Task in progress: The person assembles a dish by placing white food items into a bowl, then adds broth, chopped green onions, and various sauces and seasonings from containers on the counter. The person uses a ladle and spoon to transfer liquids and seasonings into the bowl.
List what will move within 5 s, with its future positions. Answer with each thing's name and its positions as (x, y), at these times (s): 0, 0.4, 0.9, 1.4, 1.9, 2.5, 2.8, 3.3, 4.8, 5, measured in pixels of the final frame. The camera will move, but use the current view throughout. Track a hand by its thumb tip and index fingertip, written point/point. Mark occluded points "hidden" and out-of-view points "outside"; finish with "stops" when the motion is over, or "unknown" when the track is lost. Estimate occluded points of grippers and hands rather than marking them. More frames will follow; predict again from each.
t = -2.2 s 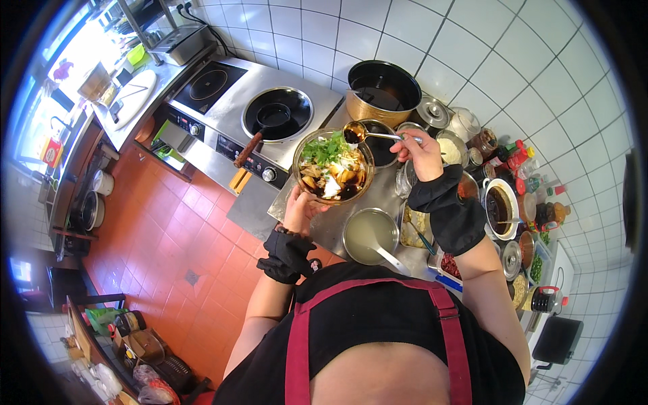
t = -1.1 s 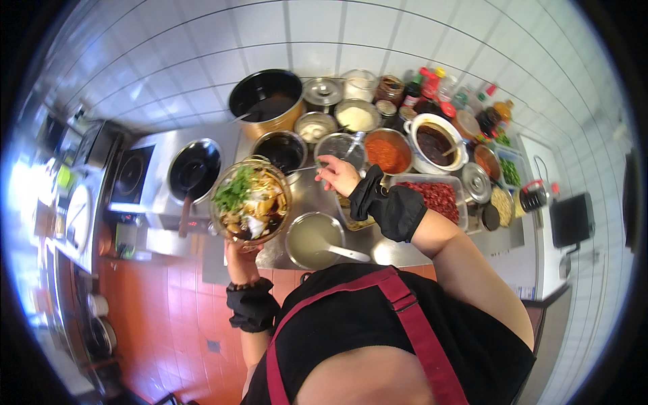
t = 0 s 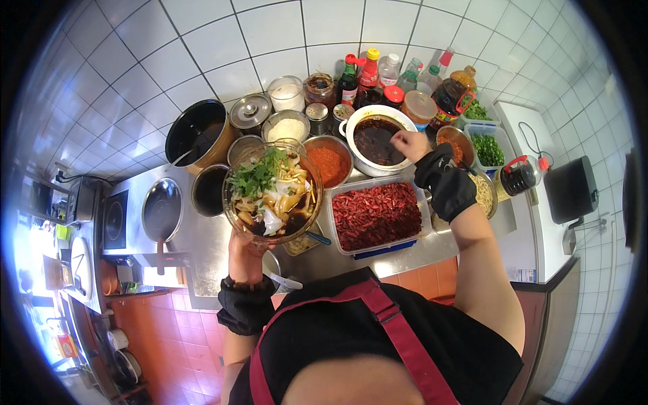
glass bowl of food: (272, 190) (291, 186) (277, 194) (270, 203) (284, 195) stops
dark bottle with red cap: (347, 83) (347, 83) (347, 83) (344, 75) (326, 89) (330, 131) (330, 127) (334, 103) (336, 79) (336, 79)
metal chili oil spoon: (392, 144) (396, 150) (381, 157) stops
left hand: (248, 231)/(254, 206) (260, 224)/(268, 201) (249, 231)/(256, 206) (253, 243)/(253, 216) (257, 240)/(258, 211) (258, 238)/(260, 217) stops
right hand: (397, 140)/(398, 140) (397, 152)/(396, 148) (358, 78)/(364, 71) (353, 42)/(358, 44) (321, 112)/(325, 99) (310, 174)/(317, 162) (307, 172)/(315, 160) (310, 119)/(319, 114) (358, 91)/(358, 88) (340, 116)/(345, 99)

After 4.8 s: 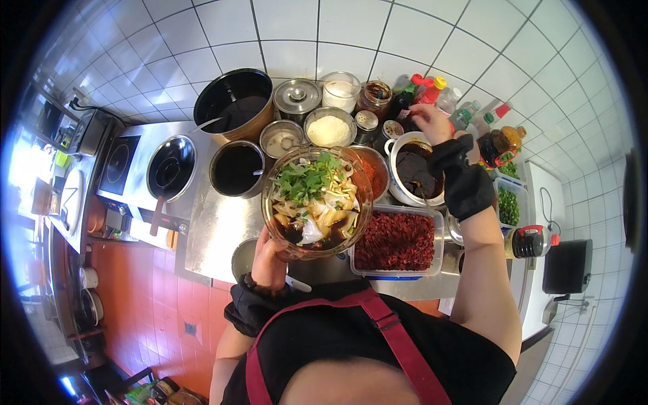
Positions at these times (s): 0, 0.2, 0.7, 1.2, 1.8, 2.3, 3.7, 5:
glass bowl of food: (317, 200) (317, 202) (301, 205) (312, 201) (314, 204) (315, 204) (311, 201) (345, 193)
metal seasoning shaker: (392, 132) (392, 128) (413, 104) (374, 143) (338, 168) (331, 169) (393, 128) (393, 128)
left hand: (282, 241)/(288, 212) (280, 243)/(287, 214) (269, 245)/(276, 213) (276, 235)/(285, 212) (284, 237)/(288, 215) (283, 233)/(291, 212) (275, 235)/(283, 210) (305, 220)/(315, 198)
right hand: (413, 115)/(413, 111) (386, 132)/(395, 116) (417, 101)/(439, 81) (378, 152)/(361, 124) (336, 192)/(308, 183) (330, 187)/(302, 175) (420, 167)/(426, 159) (439, 190)/(432, 187)

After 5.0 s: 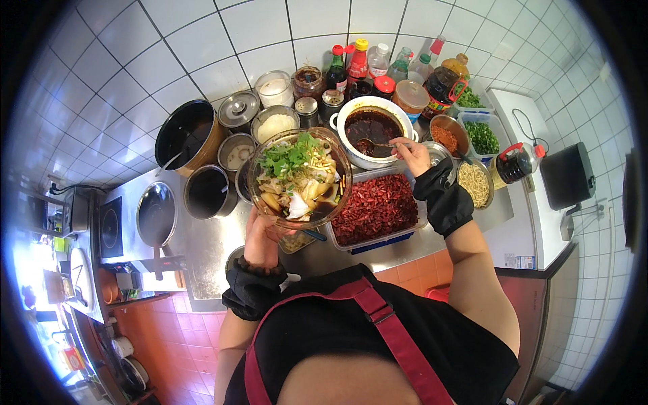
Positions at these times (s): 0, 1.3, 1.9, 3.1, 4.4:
glass bowl of food: (299, 177) (311, 173) (303, 171) (212, 237) (181, 314)
metal chili oil spoon: (379, 145) (324, 165) (339, 156) hidden hidden
left hand: (269, 214)/(275, 192) (284, 208)/(289, 188) (278, 208)/(283, 187) (201, 281)/(201, 254) (193, 352)/(183, 334)
right hand: (397, 143)/(390, 143) (372, 172)/(360, 166) (382, 174)/(371, 167) (365, 138)/(360, 127) (269, 232)/(277, 234)

